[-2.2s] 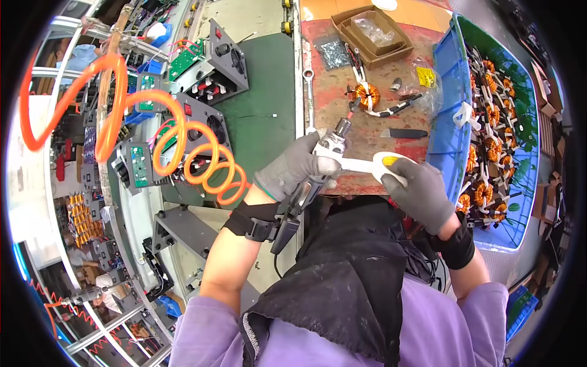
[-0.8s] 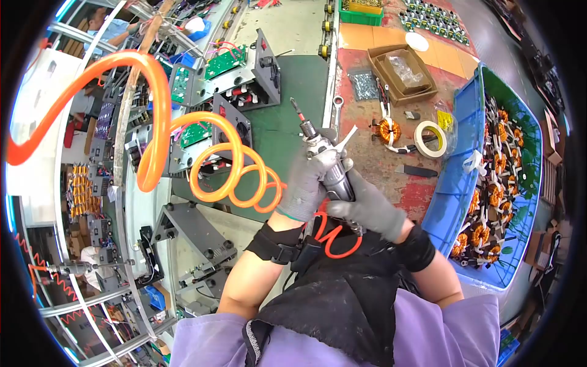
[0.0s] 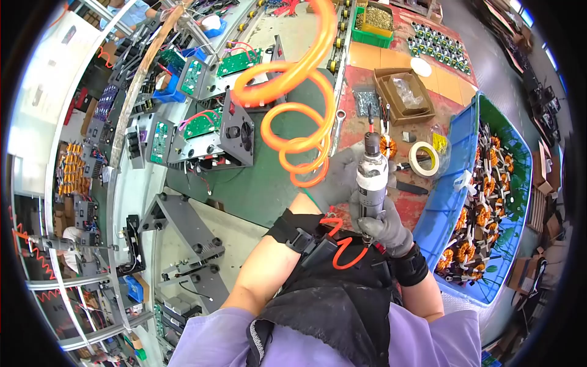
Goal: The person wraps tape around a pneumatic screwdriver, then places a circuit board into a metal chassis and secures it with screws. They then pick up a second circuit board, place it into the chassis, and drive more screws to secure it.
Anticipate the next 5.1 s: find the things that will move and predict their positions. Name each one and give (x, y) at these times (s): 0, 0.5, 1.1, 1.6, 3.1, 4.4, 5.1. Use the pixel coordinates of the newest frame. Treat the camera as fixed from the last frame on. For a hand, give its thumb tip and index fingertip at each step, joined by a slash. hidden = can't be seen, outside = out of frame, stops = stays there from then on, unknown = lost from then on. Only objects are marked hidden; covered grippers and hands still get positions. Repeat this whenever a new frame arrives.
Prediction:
pneumatic screwdriver: (371, 179) (399, 185) (384, 173) (360, 182) (290, 252) (257, 304) (250, 275)
left hand: (359, 150)/(386, 150) (366, 163)/(365, 150) (373, 189)/(366, 159) (338, 176)/(319, 154) (239, 274)/(231, 271) (228, 302)/(229, 296) (219, 280)/(219, 273)
right hand: (360, 222)/(353, 199) (392, 227)/(373, 204) (369, 202)/(368, 190) (353, 212)/(368, 197) (302, 264)/(296, 247) (262, 319)/(260, 296) (259, 288)/(255, 268)

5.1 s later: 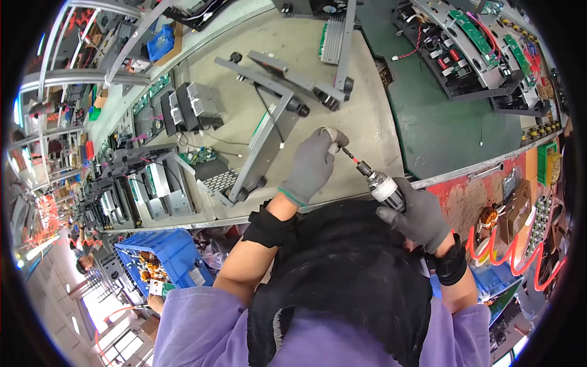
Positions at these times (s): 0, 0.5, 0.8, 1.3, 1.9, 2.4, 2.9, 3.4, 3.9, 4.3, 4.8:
pneumatic screwdriver: (382, 187) (406, 154) (406, 148) (413, 141) (388, 121) (381, 120) (367, 108) (366, 107) (388, 118) (389, 138) (386, 123)
left hand: (333, 145)/(342, 139) (358, 120)/(365, 115) (359, 115)/(365, 111) (351, 125)/(353, 129) (336, 103)/(330, 78) (339, 98)/(327, 77) (324, 91)/(312, 73) (319, 93)/(311, 73) (316, 96)/(320, 91) (319, 95)/(334, 107) (337, 94)/(339, 102)
right hand: (380, 213)/(392, 186) (410, 179)/(416, 148) (412, 171)/(416, 144) (417, 163)/(420, 134) (402, 149)/(397, 118) (395, 146)/(391, 118) (383, 125)/(380, 102) (381, 122)/(375, 97) (388, 141)/(395, 111) (390, 163)/(396, 130) (392, 155)/(391, 117)

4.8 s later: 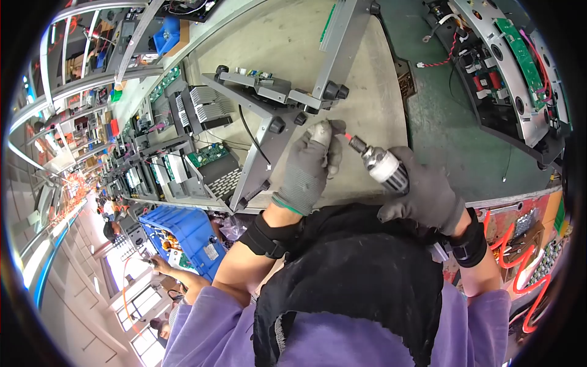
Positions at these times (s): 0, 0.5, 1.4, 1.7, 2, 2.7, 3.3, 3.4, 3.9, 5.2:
pneumatic screwdriver: (382, 166) (380, 140) (380, 132) (389, 167) (390, 184) (386, 178) (390, 168) (392, 149) (378, 128) (372, 153)
left hand: (328, 128)/(335, 130) (321, 112)/(306, 93) (319, 115)/(309, 90) (313, 140)/(320, 122) (318, 137)/(333, 133) (314, 122)/(325, 131) (337, 126)/(347, 131) (311, 120)/(331, 132) (353, 79)/(317, 87) (284, 92)/(296, 114)
right hand: (377, 208)/(393, 155) (389, 182)/(396, 130) (390, 164)/(393, 116) (384, 204)/(400, 152) (380, 218)/(402, 169) (379, 208)/(398, 162) (391, 202)/(401, 151) (392, 187)/(401, 137) (385, 162)/(390, 127) (376, 175)/(379, 141)

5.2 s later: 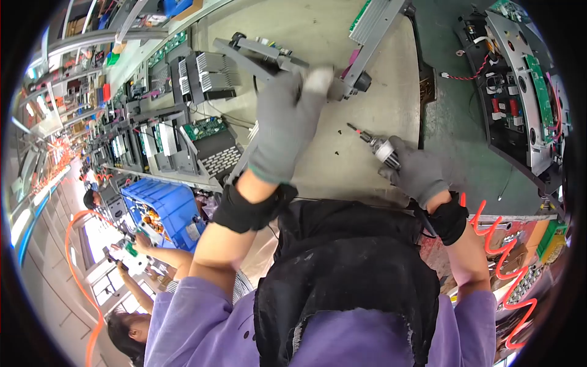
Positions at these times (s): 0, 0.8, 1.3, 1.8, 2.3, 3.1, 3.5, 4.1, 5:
pneumatic screwdriver: (384, 151) (368, 162) (335, 212) (297, 233) (277, 230) (275, 205) (278, 199) (278, 213) (253, 237)
left hand: (326, 69)/(327, 96) (311, 153)/(324, 152) (301, 164)/(317, 172) (260, 198)/(276, 201) (241, 203)/(252, 200) (238, 184)/(226, 173) (236, 183)/(226, 172) (213, 190)/(215, 177) (208, 201)/(227, 203)
right hand: (385, 174)/(392, 141) (365, 182)/(381, 159) (330, 231)/(347, 207) (295, 249)/(306, 224) (275, 252)/(284, 220) (272, 228)/(285, 201) (283, 215)/(285, 194) (274, 233)/(286, 206) (253, 254)/(259, 228)

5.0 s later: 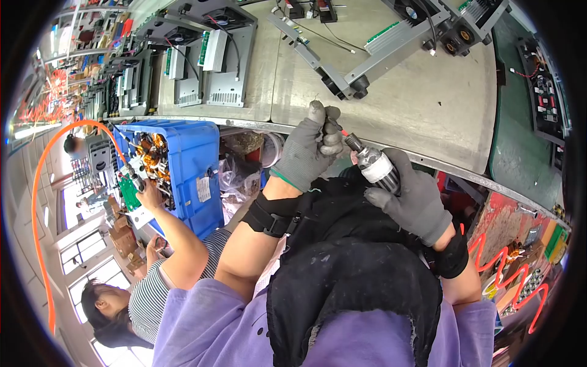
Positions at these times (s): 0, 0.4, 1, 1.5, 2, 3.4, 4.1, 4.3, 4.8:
pneumatic screwdriver: (375, 168) (377, 170) (381, 143) (382, 138) (385, 137) (386, 175) (376, 141) (376, 141) (384, 155)
grey metal chassis with vented panel: (387, 50) (387, 50) (389, 48) (390, 46) (391, 46) (369, 52) (395, 45) (398, 44) (406, 61)
left hand: (310, 100)/(335, 114) (328, 103)/(345, 116) (338, 89)/(344, 67) (338, 90)/(342, 70) (336, 91)/(344, 74) (351, 122)/(352, 132) (386, 79)/(359, 61) (391, 81)/(351, 87) (400, 103)/(365, 108)
right hand: (369, 196)/(386, 153) (371, 201)/(384, 157) (369, 181)/(391, 135) (376, 171)/(391, 131) (377, 165)/(396, 127) (380, 199)/(389, 158) (369, 173)/(388, 139) (368, 170)/(387, 138) (380, 183)/(397, 152)

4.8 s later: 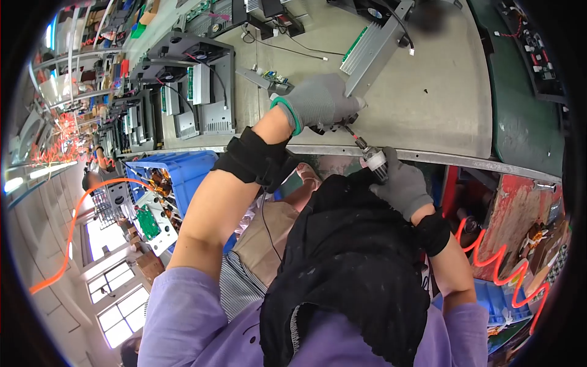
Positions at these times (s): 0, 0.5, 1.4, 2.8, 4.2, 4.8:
pneumatic screwdriver: (374, 159) (376, 156) (504, 151) hidden hidden (526, 204)
grey metal chassis with vented panel: (371, 55) (376, 59) (375, 57) (404, 74) stops
beige work pallet: (371, 50) (371, 50) (371, 50) (364, 29) (361, 27) (348, 22)
left hand: (368, 102)/(336, 115) (364, 107)/(338, 117) (283, 86)/(255, 85) (305, 107)/(272, 80) (255, 19)/(251, 17) (241, 54)/(241, 51)
right hand: (375, 189)/(388, 153) (384, 178)/(389, 146) (500, 151)/(505, 132) (446, 115)/(449, 81) (459, 123)/(471, 102) (518, 207)/(525, 202)

